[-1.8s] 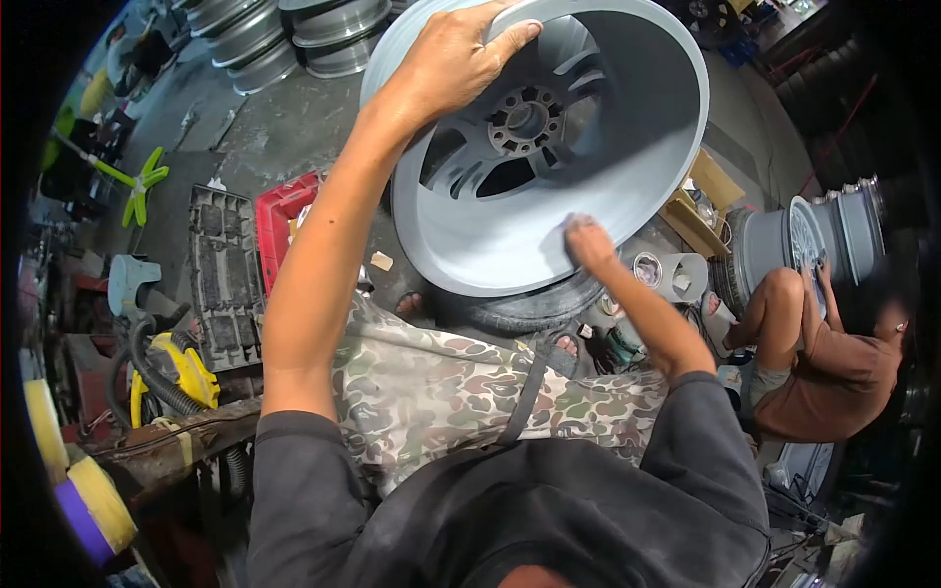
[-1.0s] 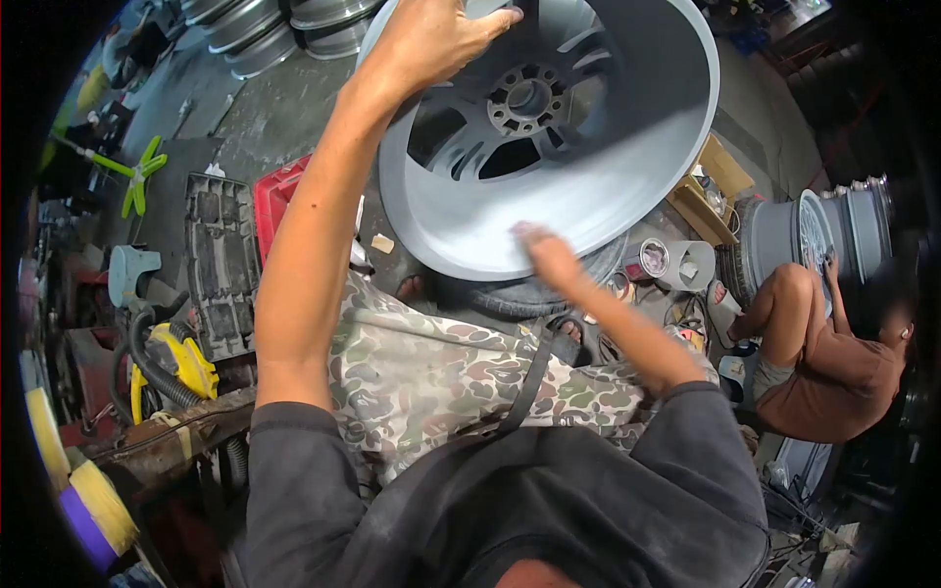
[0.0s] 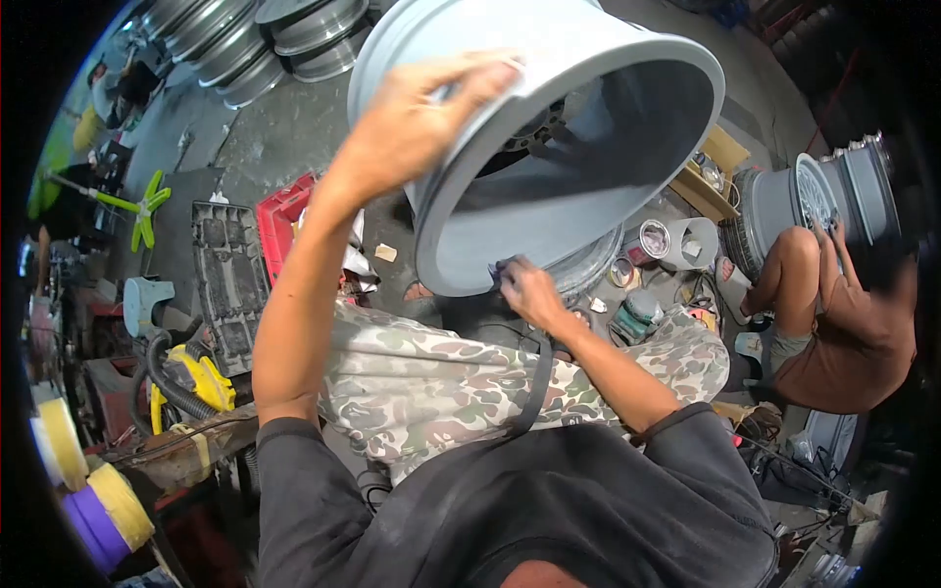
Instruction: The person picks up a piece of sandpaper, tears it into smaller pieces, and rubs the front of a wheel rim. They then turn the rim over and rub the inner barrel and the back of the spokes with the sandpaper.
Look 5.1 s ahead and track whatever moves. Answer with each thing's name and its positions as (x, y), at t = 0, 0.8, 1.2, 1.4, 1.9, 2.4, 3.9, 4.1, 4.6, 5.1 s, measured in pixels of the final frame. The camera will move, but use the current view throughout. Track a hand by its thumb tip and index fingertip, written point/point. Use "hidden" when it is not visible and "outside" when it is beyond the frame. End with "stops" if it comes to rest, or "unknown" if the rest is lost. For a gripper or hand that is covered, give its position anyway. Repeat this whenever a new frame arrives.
gray primed wheel rim: (537, 132) (527, 127) (539, 126) (548, 124) (601, 106) (547, 101) (526, 84) (524, 80) (515, 76) (507, 95)
small piece of sandpaper: (500, 272) (449, 260) (480, 265) (511, 227) (557, 205) (428, 210) (598, 120) (498, 198) (556, 157) (614, 108)
left hand: (499, 83)/(506, 57) (346, 111)/(367, 136) (359, 78)/(366, 108) (417, 6)/(385, 56) (550, 58)/(535, 23) (444, 44)/outside (452, 43)/outside (452, 46)/outside (456, 46)/outside (451, 43)/outside
right hand: (511, 280)/(510, 272) (478, 269)/(464, 251) (488, 280)/(475, 262) (481, 233)/(467, 222) (554, 222)/(549, 216) (449, 220)/(437, 206) (587, 138)/(584, 134) (517, 203)/(509, 199) (547, 161)/(549, 158) (608, 126)/(609, 127)

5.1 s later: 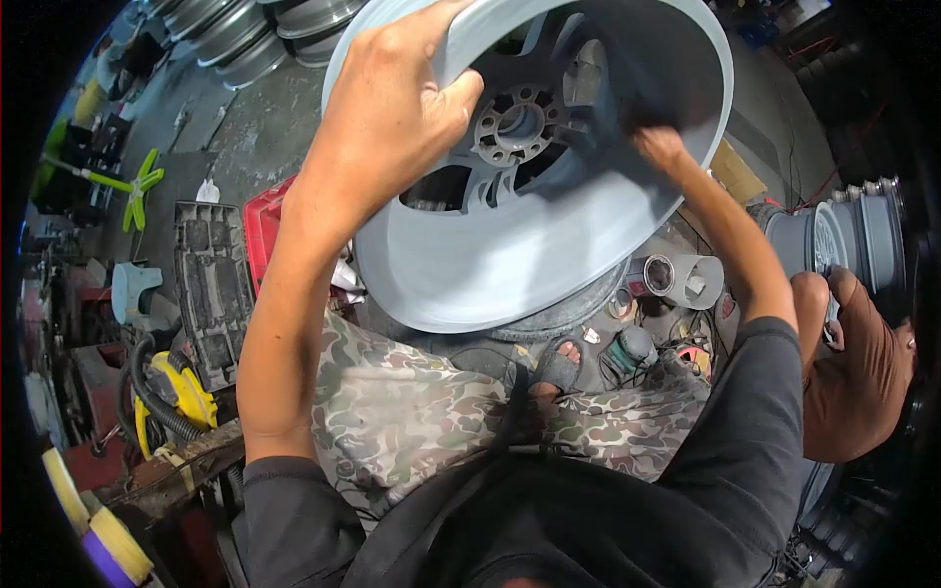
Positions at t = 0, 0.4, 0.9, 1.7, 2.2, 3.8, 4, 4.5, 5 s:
gray primed wheel rim: (529, 147) (521, 144) (515, 147) (515, 164) (505, 165) (519, 166) (520, 168) (511, 160) (514, 156)
small piece of sandpaper: (637, 132) (479, 234) (554, 218) (470, 279) (636, 204) (596, 232) (581, 216) (535, 141) (550, 134)
left hand: (463, 68)/(483, 1) (465, 52)/outside (454, 37)/outside (456, 47)/outside (457, 62)/(463, 18) (458, 59)/outside (459, 57)/outside (462, 69)/outside (469, 79)/(485, 3)
right hand: (628, 152)/(628, 152) (501, 238)/(490, 232) (555, 223)/(548, 207) (491, 292)/(477, 272) (634, 238)/(625, 214) (596, 248)/(586, 233) (576, 235)/(569, 221) (533, 166)/(535, 155) (544, 143)/(539, 124)

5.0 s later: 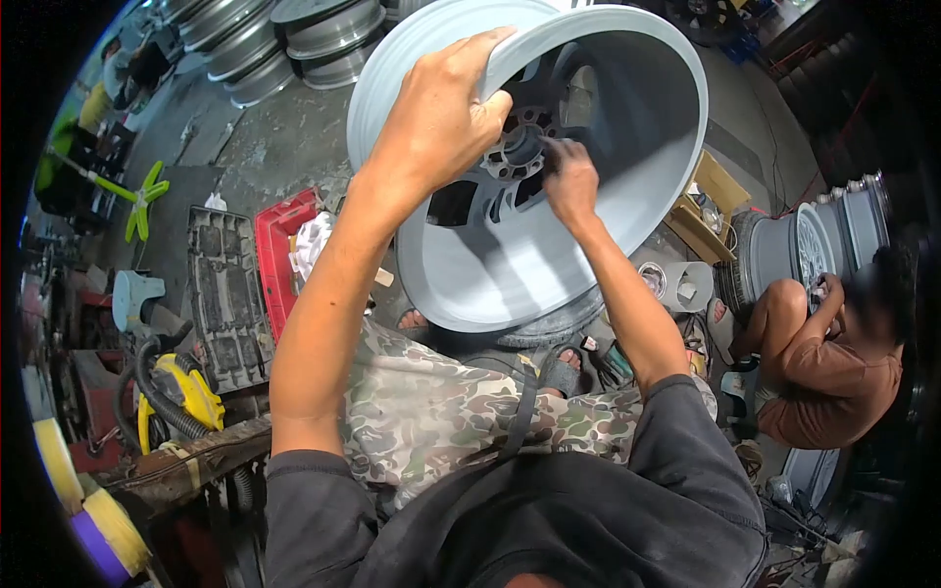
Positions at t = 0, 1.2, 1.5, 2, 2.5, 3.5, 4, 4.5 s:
gray primed wheel rim: (532, 156) (551, 155) (546, 156) (551, 142) (557, 143) (548, 149) (543, 150) (540, 146)
small piece of sandpaper: (550, 150) (530, 154) (561, 141) (466, 149) (573, 144) (511, 100) (457, 245) (565, 211)
left hand: (498, 94)/(510, 35) (499, 97)/(517, 38) (489, 89)/(507, 30) (477, 74)/(490, 19) (486, 73)/(500, 21) (480, 72)/(486, 21) (472, 65)/(479, 20) (487, 65)/(508, 3)
right hand: (545, 158)/(540, 141) (528, 166)/(526, 157) (568, 132)/(560, 133) (473, 172)/(465, 161) (561, 136)/(560, 141) (503, 123)/(507, 112) (472, 254)/(461, 245) (555, 220)/(551, 215)

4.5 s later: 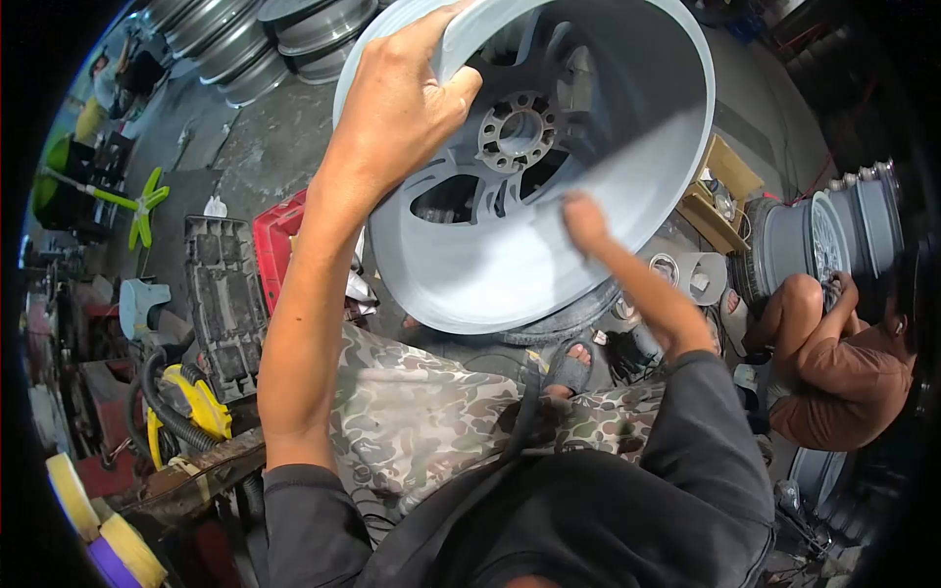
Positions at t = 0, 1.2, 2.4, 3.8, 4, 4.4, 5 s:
gray primed wheel rim: (529, 148) (530, 169) (566, 179) (536, 158) stops
small piece of sandpaper: (570, 201) (637, 201) (506, 326) (576, 271) (567, 277) (555, 271) (464, 277)
left hand: (461, 58)/outside (493, 58)/outside (566, 168)/(559, 105) (346, 127)/(344, 134) (339, 139)/(363, 163) (339, 141)/(365, 149) (342, 143)/(370, 148)
right hand: (560, 211)/(556, 206) (635, 228)/(621, 206) (515, 337)/(500, 318) (585, 290)/(565, 275) (566, 294)/(553, 280) (560, 283)/(547, 269) (467, 282)/(453, 263)

